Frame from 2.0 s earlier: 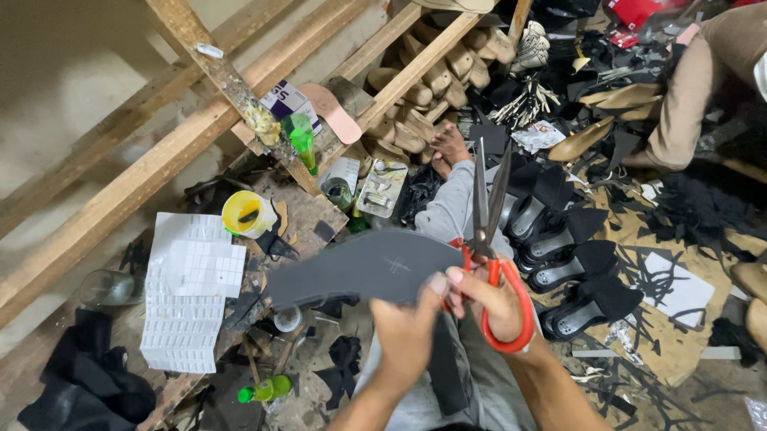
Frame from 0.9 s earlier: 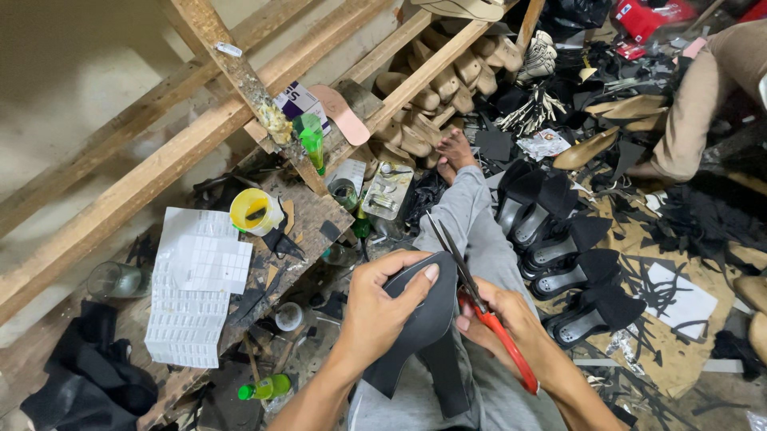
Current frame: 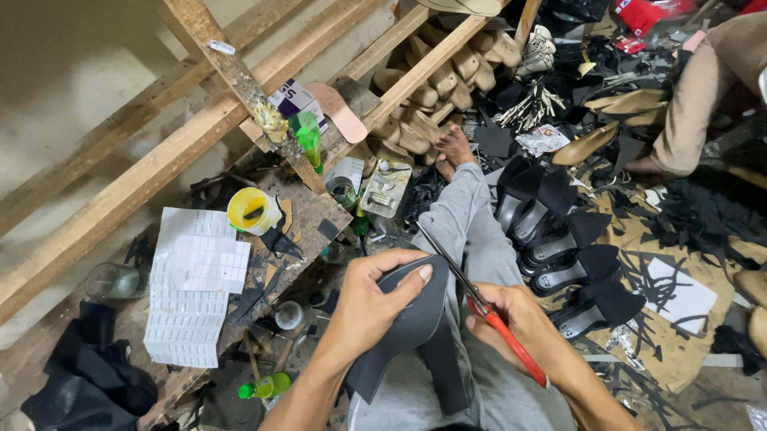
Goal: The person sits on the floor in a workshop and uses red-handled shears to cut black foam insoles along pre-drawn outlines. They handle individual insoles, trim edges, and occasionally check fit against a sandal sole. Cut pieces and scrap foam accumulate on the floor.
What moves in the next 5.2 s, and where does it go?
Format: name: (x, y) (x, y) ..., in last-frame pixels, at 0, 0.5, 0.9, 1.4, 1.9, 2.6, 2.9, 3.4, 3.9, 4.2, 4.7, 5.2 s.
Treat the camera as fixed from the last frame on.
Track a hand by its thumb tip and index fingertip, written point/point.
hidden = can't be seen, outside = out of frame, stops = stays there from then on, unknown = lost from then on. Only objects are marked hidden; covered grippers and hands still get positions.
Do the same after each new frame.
red-handled shears: (479, 304) (472, 287) (483, 277) (448, 316) (467, 314) (547, 282) (549, 270) (524, 262) (517, 248) (487, 253) (506, 278) (496, 289)
black foam insole: (405, 321) (413, 310) (403, 298) (376, 302) (369, 295) (409, 372) (433, 371) (407, 285) (407, 277) (405, 276) hidden hidden
black foam insole: (447, 369) (447, 369) (447, 369) (447, 369) (427, 330) (480, 313) (477, 301) (449, 293) (443, 274) (425, 284) (320, 236) (313, 228)
left hand: (427, 272)/(432, 264) (420, 261)/(423, 257) (398, 251)/(399, 237) (366, 271)/(359, 240) (384, 290)/(387, 277) (420, 327)/(422, 311) (434, 370)/(444, 347) (372, 256)/(412, 242) (379, 250)/(417, 235) (416, 259)/(440, 251) (310, 218)/(288, 211) (394, 277)/(371, 265)
right hand: (470, 324)/(483, 318) (467, 299)/(488, 302) (461, 291)/(476, 301) (430, 332)/(460, 321) (444, 328)/(460, 318) (506, 302)/(524, 290) (505, 291)/(524, 279) (481, 281)/(502, 271) (474, 267)/(495, 259) (446, 275)/(468, 266) (477, 289)/(491, 287) (471, 300)/(482, 296)

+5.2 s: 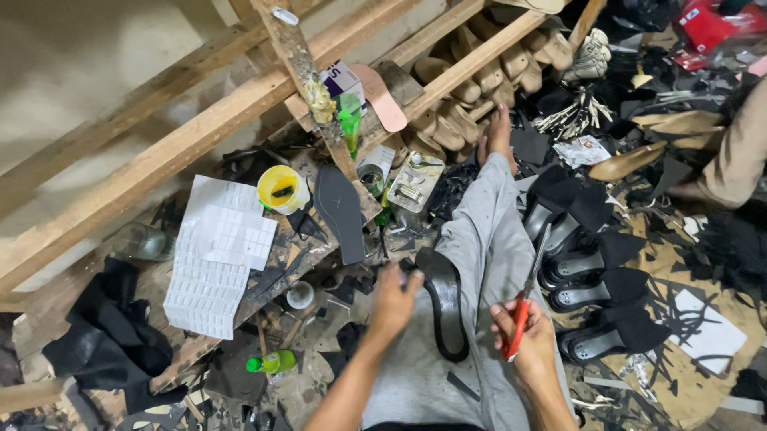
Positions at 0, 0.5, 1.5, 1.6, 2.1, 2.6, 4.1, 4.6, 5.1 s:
red-handled shears: (524, 302) (508, 312) (660, 320) (661, 321) (670, 311) (665, 310) (602, 275) (491, 252) (511, 239)
black pointed sandal: (445, 303) (528, 305) outside (750, 286) (714, 253) (696, 253) (622, 327) hidden hidden
left hand: (417, 275)/(394, 259) (466, 288)/(461, 290) (574, 315)/(601, 324) (556, 301)/(580, 318) (567, 298)/(579, 293) (567, 289)/(586, 284) (476, 319)/(485, 313) (427, 285)/(434, 273) (252, 131)/(268, 96)
right hand: (496, 310)/(507, 307) (477, 322)/(494, 316) (615, 314)/(628, 313) (613, 309)/(637, 313) (620, 304)/(638, 304) (608, 303)/(634, 301) (582, 288)/(593, 280) (491, 276)/(499, 257) (500, 259)/(512, 241)

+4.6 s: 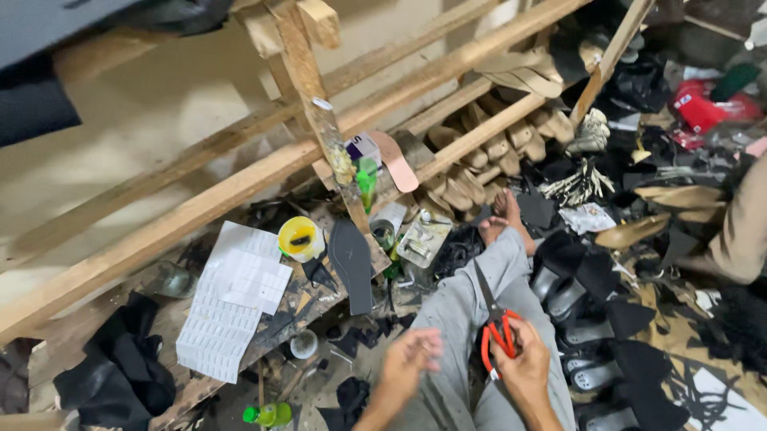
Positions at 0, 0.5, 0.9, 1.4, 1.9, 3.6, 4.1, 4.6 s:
red-handled shears: (496, 316) (516, 304) (527, 300) (527, 301) (526, 303) (524, 309) (555, 319) (531, 285)
stack of black foam sheets with drawn outlines: (72, 24) (72, 24) (72, 24) outside outside (37, 61) (55, 50) (72, 38)
left hand: (431, 345)/(440, 333) (289, 203)/(305, 177) outside outside outside (240, 16)/(225, 15) unknown
right hand: (496, 341)/(504, 322) (506, 323)/(518, 306) (511, 313)/(523, 293) (505, 316)/(520, 298) (507, 319)/(523, 302) (509, 326)/(523, 312) (537, 336)/(553, 325) (516, 304)/(529, 291)

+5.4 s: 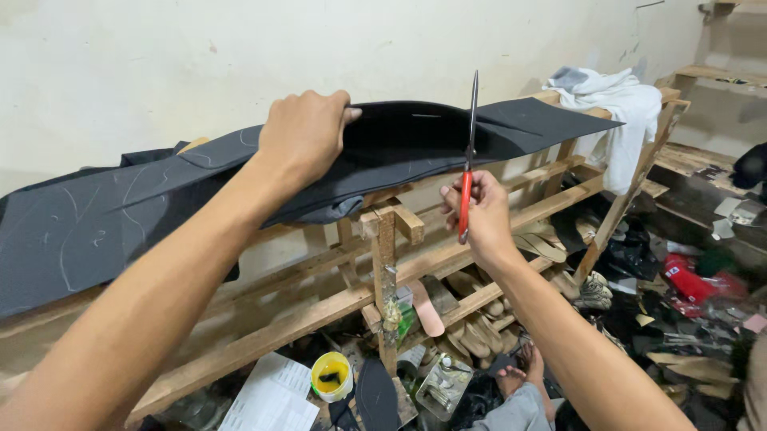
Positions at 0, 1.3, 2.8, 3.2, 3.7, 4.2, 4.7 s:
red-handled shears: (469, 165) (506, 133) (508, 109) (483, 119) (472, 81) (536, 148) (535, 176)
long black foam sheet with drawn outlines: (413, 171) (413, 171) (413, 171) (413, 171) (413, 171) (413, 171) (394, 153)
stack of black foam sheets with drawn outlines: (378, 134) (351, 66) (351, 66) (345, 80) (353, 115) (344, 95) (350, 97)
left hand: (356, 112)/(336, 121) (326, 15)/(306, 31) (309, 32)/(287, 24) (304, 58)/(283, 54) (342, 138)/(320, 123) (317, 78)/(303, 88) (319, 89)/(303, 99)
right hand: (443, 188)/(457, 185) (473, 149)/(494, 147) (464, 134)/(476, 128) (458, 122)/(454, 132) (439, 89)/(439, 95) (493, 153)/(493, 156) (494, 168)/(509, 170)

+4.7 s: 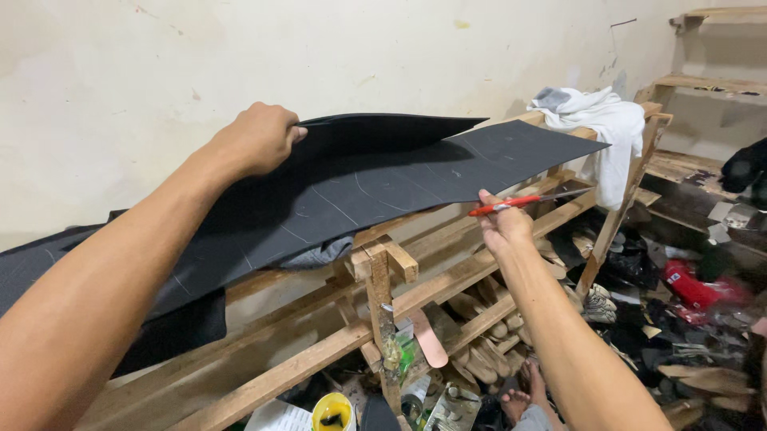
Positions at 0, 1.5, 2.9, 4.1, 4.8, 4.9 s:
red-handled shears: (527, 200) (564, 122) (574, 329) outside outside outside
long black foam sheet with drawn outlines: (383, 192) (422, 200) (395, 364) outside outside outside
stack of black foam sheets with drawn outlines: (336, 136) (338, 166) (349, 173) (329, 223) stops
left hand: (303, 132)/(288, 142) (319, 171)/(300, 183) (345, 184)/(332, 182) (505, 381)/(500, 356) outside outside
right hand: (486, 193)/(501, 194) (498, 140)/(526, 122) (516, 294)/(519, 282) outside outside outside

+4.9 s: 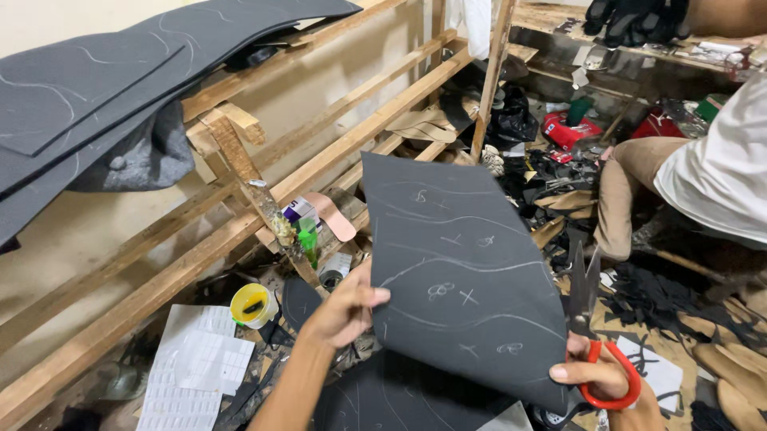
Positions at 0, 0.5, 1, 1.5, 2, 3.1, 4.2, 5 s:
red-handled shears: (585, 333) (581, 358) (592, 362) (611, 366) (584, 390) (763, 360) outside outside
long black foam sheet with drawn outlines: (461, 323) (455, 321) (461, 326) (480, 301) (557, 265) (534, 388) (463, 406) (547, 392)
left hand: (386, 292)/(406, 251) (399, 287)/(402, 253) (410, 288)/(410, 255) (430, 285)/(435, 251) outside outside/(440, 413) outside outside
right hand: (567, 361)/(547, 339) (552, 383)/(536, 355) (561, 378)/(556, 341) (575, 369)/(585, 351) (558, 383)/(549, 382) (697, 338)/(711, 325) outside (709, 420)/(747, 430)

